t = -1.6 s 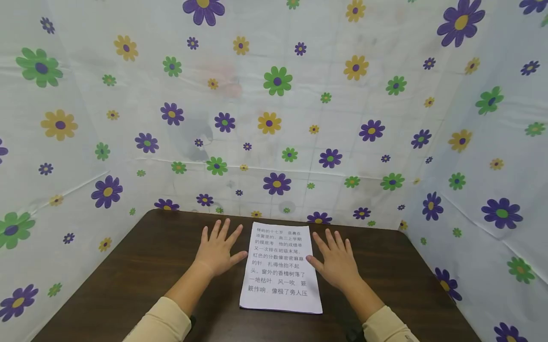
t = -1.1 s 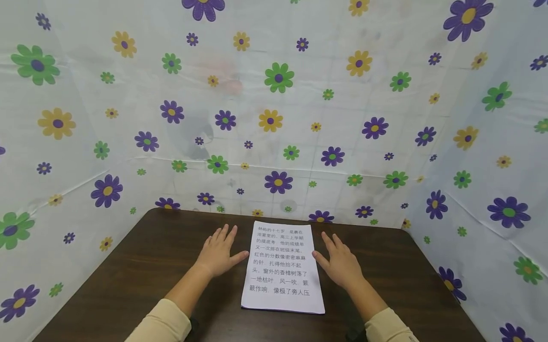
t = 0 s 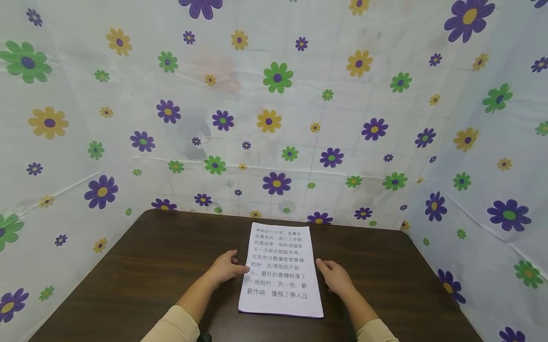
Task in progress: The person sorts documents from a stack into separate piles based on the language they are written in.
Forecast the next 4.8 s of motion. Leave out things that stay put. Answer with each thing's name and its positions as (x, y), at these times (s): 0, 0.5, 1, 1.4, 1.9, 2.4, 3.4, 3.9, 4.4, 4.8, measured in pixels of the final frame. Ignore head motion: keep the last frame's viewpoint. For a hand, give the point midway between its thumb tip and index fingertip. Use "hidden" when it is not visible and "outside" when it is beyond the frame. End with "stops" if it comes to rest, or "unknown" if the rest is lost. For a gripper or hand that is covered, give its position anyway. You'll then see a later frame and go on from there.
sheet with large Chinese text: (280, 265) (281, 265) (281, 264) (281, 263) (281, 261) (281, 262) (279, 240) (263, 234) (244, 232) (230, 234)
left hand: (240, 263) (245, 267) (246, 269) (244, 267) (246, 268) (248, 269) (243, 251) (226, 244) (205, 242) (191, 243)
right hand: (322, 264) (316, 269) (314, 275) (315, 274) (315, 275) (315, 274) (314, 253) (300, 247) (280, 244) (266, 246)

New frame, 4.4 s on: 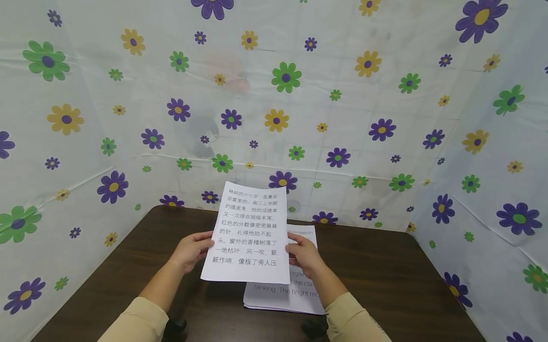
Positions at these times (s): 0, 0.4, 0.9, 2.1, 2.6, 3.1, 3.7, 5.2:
sheet with large Chinese text: (250, 230) (237, 231) (218, 236) (204, 249) (205, 252) stops
left hand: (212, 239) (198, 239) (178, 242) (165, 251) (164, 252) (158, 249) (187, 244) (245, 250)
right hand: (286, 242) (272, 244) (252, 249) (235, 261) (233, 263) (234, 258) (254, 251) (302, 254)

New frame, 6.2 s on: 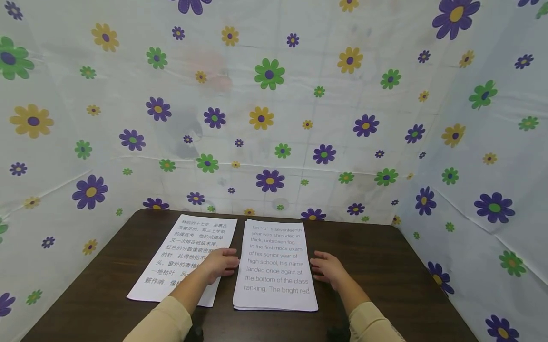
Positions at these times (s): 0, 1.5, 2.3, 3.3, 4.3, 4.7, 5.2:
sheet with English text: (275, 262) (274, 262) (275, 258) (289, 251) (321, 251) (330, 251) (344, 255)
left hand: (236, 260) (239, 264) (239, 259) (253, 252) (284, 250) (293, 251) (307, 254)
right hand: (314, 259) (306, 265) (307, 264) (323, 253) (353, 255) (363, 254) (377, 258)

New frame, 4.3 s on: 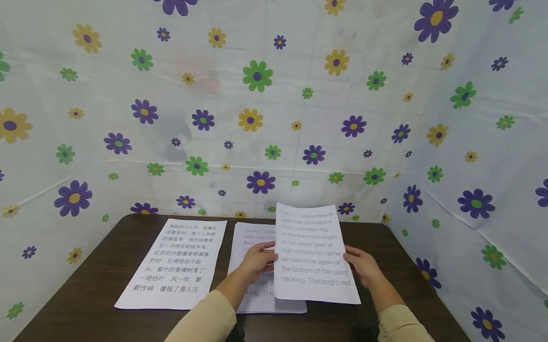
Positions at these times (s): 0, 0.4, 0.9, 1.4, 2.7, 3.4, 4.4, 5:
sheet with English text: (313, 251) (321, 250) (335, 254) (341, 257) (340, 265) stops
left hand: (276, 251) (285, 252) (299, 254) (306, 260) (309, 264) (277, 254) (226, 249) (220, 254)
right hand: (344, 253) (353, 253) (367, 256) (373, 259) (379, 260) (351, 251) (317, 249) (305, 254)

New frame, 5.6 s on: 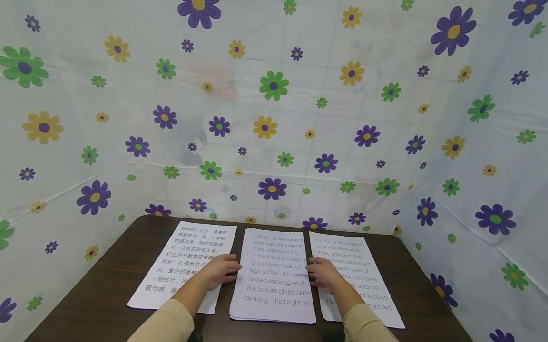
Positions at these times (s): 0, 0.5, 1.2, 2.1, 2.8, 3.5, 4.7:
sheet with English text: (273, 273) (274, 272) (273, 273) (273, 257) (278, 256) (296, 255) (334, 262)
left hand: (236, 265) (239, 269) (238, 271) (238, 259) (242, 257) (258, 254) (294, 263)
right hand: (309, 266) (307, 267) (306, 272) (305, 265) (311, 259) (329, 259) (366, 267)

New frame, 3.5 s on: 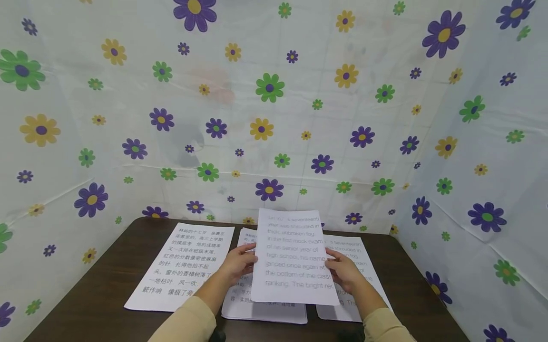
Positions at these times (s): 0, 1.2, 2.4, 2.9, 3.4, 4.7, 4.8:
sheet with English text: (293, 255) (331, 262) (348, 274) stops
left hand: (255, 254) (291, 263) (315, 283) (309, 278) (283, 266) (230, 259) (230, 260)
right hand: (326, 259) (363, 266) (382, 276) (388, 274) (369, 269) (319, 263) (316, 263)

